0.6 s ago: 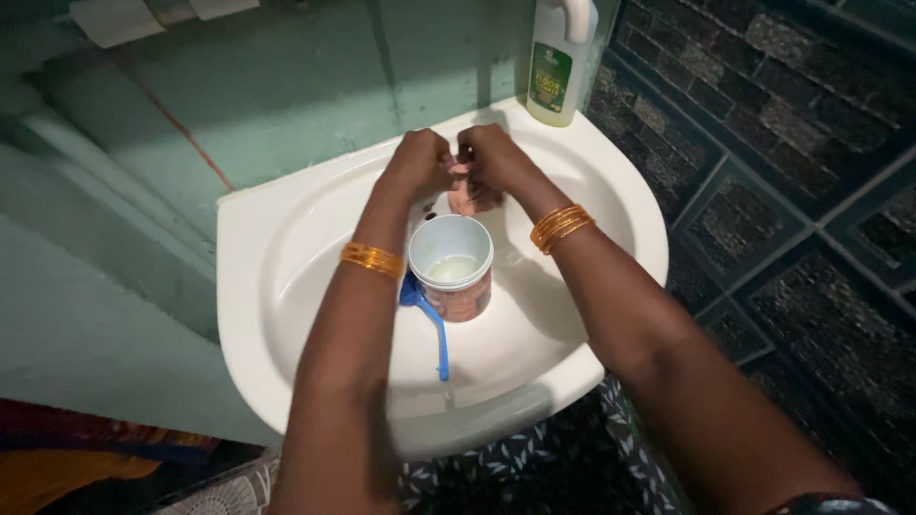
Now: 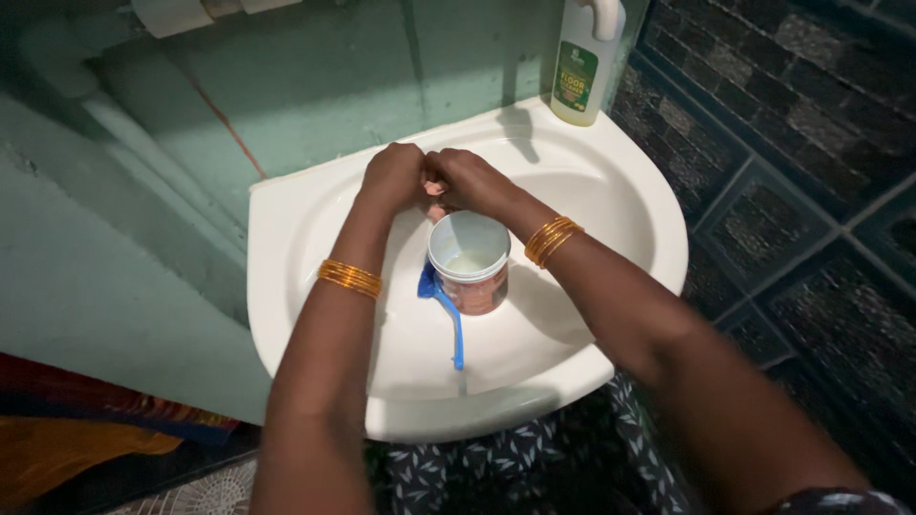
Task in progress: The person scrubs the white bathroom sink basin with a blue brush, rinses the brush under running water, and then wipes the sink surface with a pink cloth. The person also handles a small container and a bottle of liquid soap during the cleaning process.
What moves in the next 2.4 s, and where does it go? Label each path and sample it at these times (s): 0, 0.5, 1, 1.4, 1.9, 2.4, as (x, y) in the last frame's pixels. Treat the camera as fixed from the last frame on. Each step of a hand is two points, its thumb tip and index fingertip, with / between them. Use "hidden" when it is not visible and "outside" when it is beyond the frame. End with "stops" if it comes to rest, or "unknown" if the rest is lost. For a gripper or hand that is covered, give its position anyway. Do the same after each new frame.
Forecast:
pink cloth: (435, 196) (485, 187) (542, 178) (516, 181) (448, 186) (420, 212)
left hand: (431, 199)/(416, 184) (473, 193)/(468, 176) (527, 167)/(529, 161) (509, 186)/(501, 167) (450, 196)/(437, 180) (420, 212)/(408, 194)
right hand: (436, 195)/(430, 173) (486, 185)/(485, 167) (535, 149)/(535, 147) (509, 154)/(511, 154) (454, 195)/(449, 175) (424, 207)/(418, 189)

